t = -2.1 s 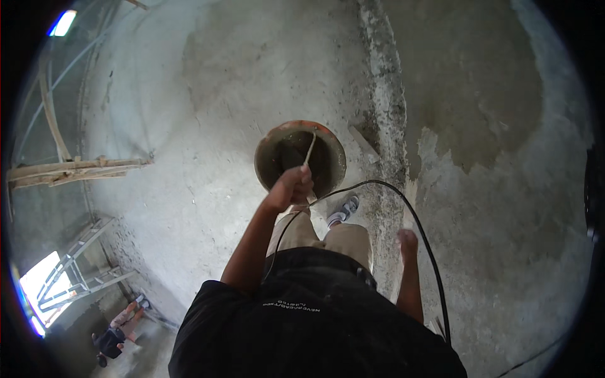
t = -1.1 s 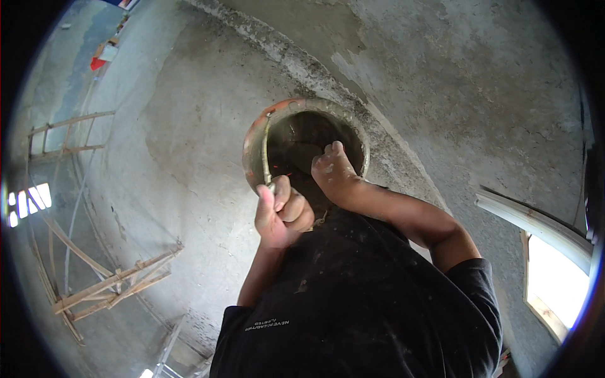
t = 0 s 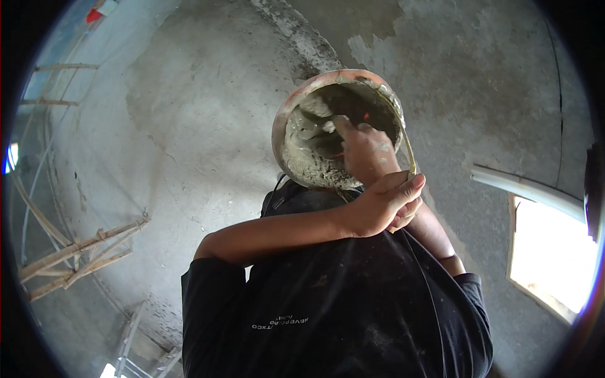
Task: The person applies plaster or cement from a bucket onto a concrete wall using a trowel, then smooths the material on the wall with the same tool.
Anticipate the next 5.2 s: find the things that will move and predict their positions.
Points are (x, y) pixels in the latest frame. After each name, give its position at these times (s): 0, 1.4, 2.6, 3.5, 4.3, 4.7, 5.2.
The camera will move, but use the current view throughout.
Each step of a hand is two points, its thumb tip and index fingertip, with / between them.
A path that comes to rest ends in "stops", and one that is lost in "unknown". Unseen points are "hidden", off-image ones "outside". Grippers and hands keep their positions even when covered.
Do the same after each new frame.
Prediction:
orange cement-coated bucket with rope handle: (337, 129) (327, 171) (449, 147) (467, 164) (466, 160) (464, 156) (464, 155)
cement-covered trowel: (327, 127) (335, 196) (423, 163) (428, 170) (435, 154) (432, 169) (425, 172)
left hand: (420, 177)/(406, 204) (399, 189)/(388, 215) (482, 174)/(475, 191) (489, 186)/(481, 201) (483, 180)/(477, 197) (484, 178)/(479, 194) (487, 184)/(479, 198)
right hand: (354, 145)/(348, 131) (361, 193)/(358, 186) (440, 167)/(438, 163) (438, 175)/(436, 178) (446, 171)/(444, 165) (446, 176)/(442, 168) (440, 177)/(436, 172)

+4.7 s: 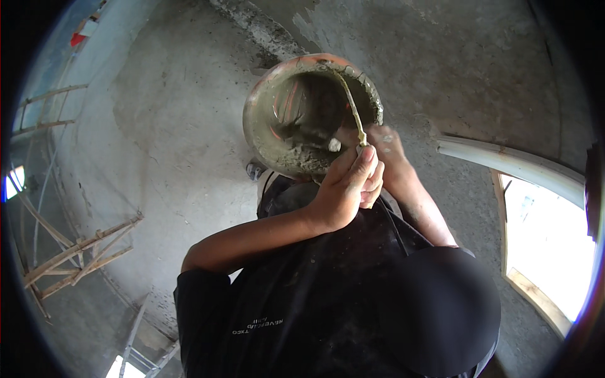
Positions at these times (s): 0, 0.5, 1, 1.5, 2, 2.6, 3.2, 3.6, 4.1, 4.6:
orange cement-coated bucket with rope handle: (312, 117) (308, 116) (315, 121) (364, 120) (369, 124) (385, 125) (310, 116) (304, 126) (299, 135) (305, 139)
cement-covered trowel: (333, 144) (322, 148) hidden hidden hidden hidden (323, 144) (309, 145) (317, 142) (348, 131)
left hand: (368, 145)/(366, 172) (369, 156)/(365, 180) (359, 141)/(358, 168) (343, 120)/(342, 147) (344, 117)/(340, 144) (365, 121)/(360, 150) (362, 155)/(352, 186) (374, 161)/(366, 187) (396, 170)/(392, 186) (387, 176)/(381, 197)
right hand: (354, 150)/(352, 140) (346, 153)/(344, 146) (343, 168)/(341, 150) (319, 140)/(320, 141) (314, 134)/(314, 133) (338, 141)/(337, 135) (343, 147)/(339, 135) (333, 150)/(326, 140) (345, 145)/(332, 132) (369, 149)/(367, 136)

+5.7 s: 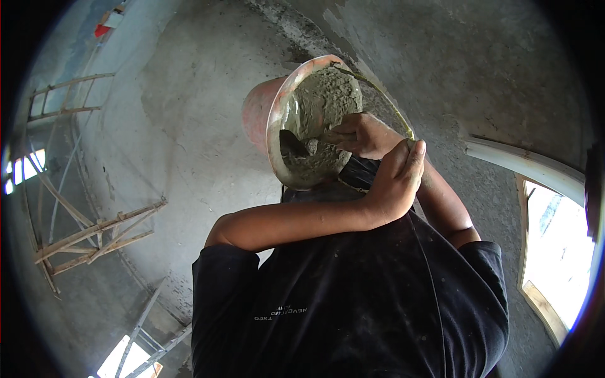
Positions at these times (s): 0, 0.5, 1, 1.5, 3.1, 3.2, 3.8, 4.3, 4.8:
orange cement-coated bucket with rope handle: (302, 121) (308, 112) (328, 76) (298, 65) (301, 87) (302, 85) (300, 86) stops
cement-covered trowel: (305, 146) (299, 134) (362, 120) (323, 111) (371, 82) (373, 76) (372, 85) (374, 74) (371, 76)
left hand: (422, 145)/(418, 168) (362, 101)/(370, 131) (272, 69)/(291, 87) (244, 39)/(261, 55) (277, 89)/(288, 93) (278, 88)/(293, 88) (284, 87)/(296, 92) stops
right hand: (344, 148)/(333, 133) (355, 142)/(345, 130) (389, 150)/(386, 136) (353, 131)/(353, 119) (370, 92)/(373, 95) (372, 86)/(373, 93) (374, 93)/(377, 102) (372, 85)/(375, 93) (375, 84)/(373, 92)

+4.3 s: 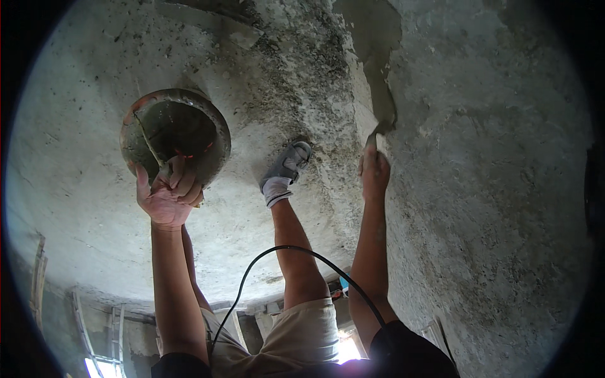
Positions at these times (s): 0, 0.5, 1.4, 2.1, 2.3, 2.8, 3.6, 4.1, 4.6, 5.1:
orange cement-coated bucket with rope handle: (176, 140) (171, 139) (166, 140) (162, 138) (162, 139) (161, 141) (158, 142) (154, 144) (150, 146) (145, 145)
cement-covered trowel: (385, 117) (373, 110) (341, 122) (370, 120) (382, 94) (394, 127) (393, 143) (381, 87) (365, 77) (345, 134)
left hand: (134, 164)/(170, 182) (135, 165)/(170, 186) (138, 166)/(170, 187) (136, 165)/(169, 188) (137, 168)/(169, 190) (135, 167)/(168, 190) (133, 170)/(164, 194) (129, 173)/(160, 197) (129, 176)/(159, 198) (127, 176)/(157, 201)
right hand: (370, 146)/(364, 162) (374, 143)/(361, 153) (335, 166)/(336, 174) (354, 150)/(361, 162) (366, 127)/(375, 140) (376, 159)/(380, 169) (374, 173)/(379, 185) (368, 113)/(378, 124) (354, 109)/(369, 121) (342, 163)/(339, 180)

